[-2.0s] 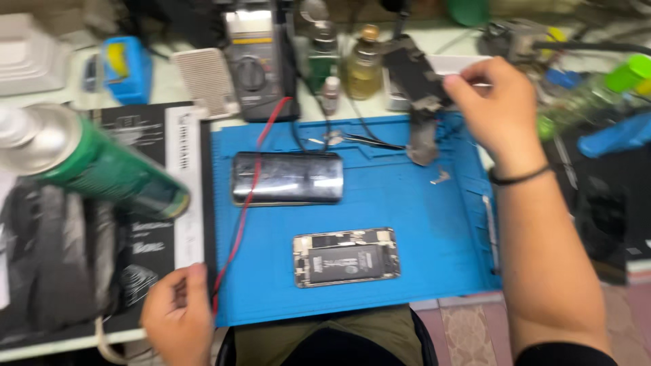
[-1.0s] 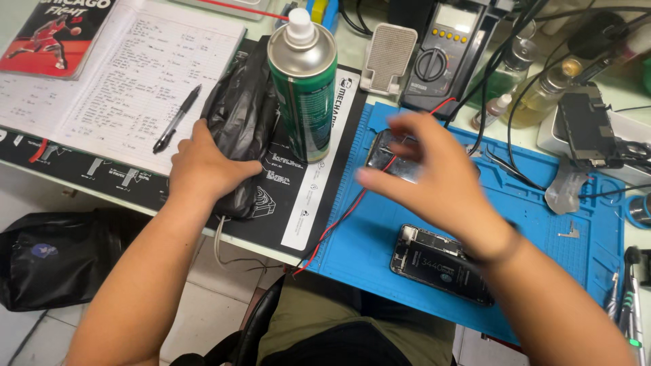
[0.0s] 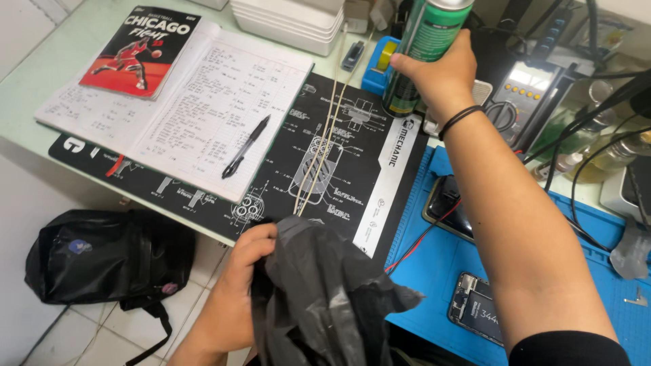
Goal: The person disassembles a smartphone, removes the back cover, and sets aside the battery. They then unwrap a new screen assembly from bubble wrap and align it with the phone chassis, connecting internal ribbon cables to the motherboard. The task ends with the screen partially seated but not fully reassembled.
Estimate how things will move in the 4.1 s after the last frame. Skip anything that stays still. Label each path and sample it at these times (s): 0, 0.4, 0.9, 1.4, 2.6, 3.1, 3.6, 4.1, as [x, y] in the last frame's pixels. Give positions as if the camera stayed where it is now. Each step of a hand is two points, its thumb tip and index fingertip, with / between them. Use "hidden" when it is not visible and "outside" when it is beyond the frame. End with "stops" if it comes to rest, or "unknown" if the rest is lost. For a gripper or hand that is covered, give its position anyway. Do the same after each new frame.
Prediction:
green aerosol spray can: [425, 49] [427, 62] stops
black plastic bag: [325, 300] [343, 302] [317, 317] [328, 283] [325, 262] [317, 258] [292, 185] [308, 153]
large bubble wrap sheet: hidden hidden hidden hidden [390, 226] [379, 195] [557, 82] [621, 173]
left hand: [301, 309]/[276, 242] [317, 302]/[288, 242] [328, 277]/[316, 213] [317, 253]/[332, 213] [303, 289]/[333, 238] [286, 265]/[306, 217] [290, 234]/[282, 196] [372, 267]/[357, 211]
right hand: [401, 64]/[437, 43] [474, 263]/[464, 220] outside outside/[380, 336] [415, 257]/[406, 211] [411, 246]/[393, 190] outside outside

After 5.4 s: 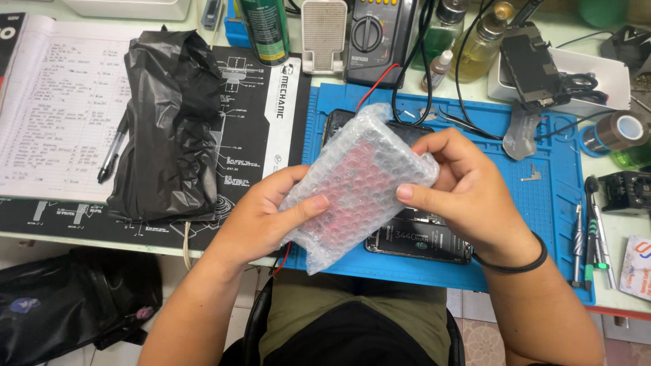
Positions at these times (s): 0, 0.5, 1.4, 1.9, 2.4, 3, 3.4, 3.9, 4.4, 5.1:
large bubble wrap sheet: [354, 186] [342, 209] [344, 217] [343, 208] [330, 235] [340, 231] [335, 236] stops
left hand: [321, 204]/[331, 180] [314, 205]/[340, 191] [306, 185]/[369, 204] [350, 210]/[359, 194] [345, 227]/[368, 175] [345, 234]/[365, 212] [360, 224]/[367, 209] [360, 220]/[364, 207] [359, 224]/[370, 204] [358, 225]/[373, 208]
right hand: [404, 191]/[410, 154] [375, 216]/[375, 169] [392, 183]/[407, 168] [407, 196]/[396, 171] [389, 242]/[374, 216] [380, 241]/[368, 230] [378, 237]/[370, 233] [386, 244]/[379, 219] [371, 250]/[368, 227] [371, 259]/[388, 241]

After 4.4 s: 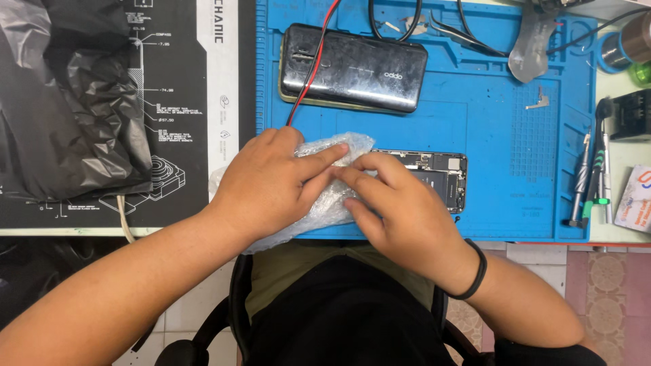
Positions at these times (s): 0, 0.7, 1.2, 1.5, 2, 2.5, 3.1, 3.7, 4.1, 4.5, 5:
large bubble wrap sheet: [305, 193] [309, 196] [310, 195] [313, 196] [321, 190] [299, 190] [315, 185] [305, 193] [278, 148] [363, 155] [376, 169]
left hand: [332, 178]/[344, 153] [332, 179]/[348, 157] [335, 187]/[352, 164] [337, 191]/[353, 165] [324, 184]/[344, 157] [385, 203]/[387, 155] [383, 247]/[365, 132] [266, 254]/[270, 185] [265, 173]/[231, 130] [291, 151]/[268, 112] [315, 189]/[320, 158]
right hand: [347, 209]/[342, 183] [348, 217]/[368, 195] [365, 217]/[397, 193] [383, 200]/[404, 197] [462, 174]/[468, 167] [404, 170]/[407, 151] [474, 170]/[495, 150] [334, 244]/[312, 194] [349, 169]/[342, 120] [391, 146]/[369, 125] [349, 191]/[340, 162]

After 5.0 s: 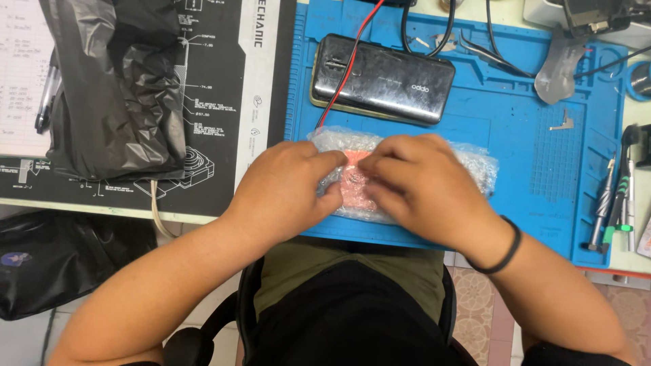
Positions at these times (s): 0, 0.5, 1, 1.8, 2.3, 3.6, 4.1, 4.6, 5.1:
large bubble wrap sheet: [397, 175] [400, 181] [404, 178] [394, 179] [389, 177] [417, 145] [445, 158] [392, 154] [377, 180]
left hand: [336, 189]/[343, 160] [339, 188]/[333, 164] [335, 187]/[338, 167] [304, 168]/[291, 167] [357, 233]/[356, 177] [371, 162]/[364, 132] [393, 169]/[393, 161] [368, 150]/[359, 135] [386, 196]/[380, 179]
right hand: [369, 194]/[362, 165] [356, 199]/[345, 159] [355, 200]/[348, 164] [356, 200]/[350, 154] [408, 222]/[402, 158] [419, 200]/[414, 188] [437, 195]/[433, 165] [449, 207]/[466, 165] [419, 189]/[424, 182]

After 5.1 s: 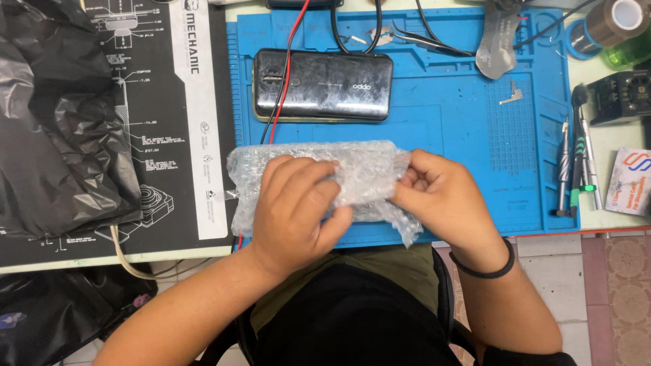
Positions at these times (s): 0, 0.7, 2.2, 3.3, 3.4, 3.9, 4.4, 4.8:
large bubble wrap sheet: [325, 188] [328, 164] hidden outside stops
small bubble wrap pouch: hidden hidden [354, 156] [364, 222] [364, 226] [358, 237] [365, 243] [362, 237]
black phone screen assembly: hidden hidden [356, 164] [364, 222] [364, 226] [358, 237] [365, 243] [362, 237]
left hand: [346, 199]/[334, 185] [227, 151]/[242, 142] [335, 184]/[326, 152] [379, 279]/[389, 187] [370, 303]/[380, 199] [334, 233]/[377, 203] [303, 244]/[340, 213] [315, 222]/[318, 217]
right hand: [384, 184]/[389, 176] [417, 185]/[411, 169] [402, 212]/[413, 181] [390, 221]/[388, 200] [391, 223]/[386, 201] [392, 234]/[377, 221] [426, 234]/[388, 219] [418, 224]/[379, 202]

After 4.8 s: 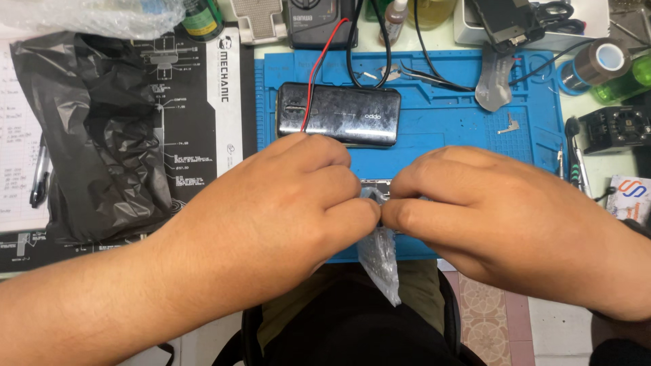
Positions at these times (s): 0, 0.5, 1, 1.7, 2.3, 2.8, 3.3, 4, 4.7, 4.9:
small bubble wrap pouch: [377, 246] [383, 240] [373, 225] [385, 235] [421, 216] [421, 188] [425, 185] [365, 188] [167, 138] [168, 151]
black phone screen assembly: [377, 246] [381, 244] [376, 233] [381, 243] [424, 215] [425, 188] [429, 183] [487, 163] [474, 147] [447, 169]
left hand: [336, 232]/[339, 226] [331, 256]/[337, 245] [334, 234]/[347, 216] [315, 250]/[341, 235] [417, 254]/[388, 176] [389, 228]/[385, 139] [386, 237]/[388, 138] [337, 241]/[333, 153] [215, 192]/[139, 109] [304, 188]/[279, 115]
right hand: [426, 237]/[392, 216] [456, 245]/[420, 237] [432, 228]/[400, 206] [465, 235]/[436, 234] [456, 217]/[449, 201] [470, 190]/[471, 188] [484, 179]/[482, 169] [581, 157]/[576, 161] [563, 136]/[551, 137] [512, 125]/[497, 123]

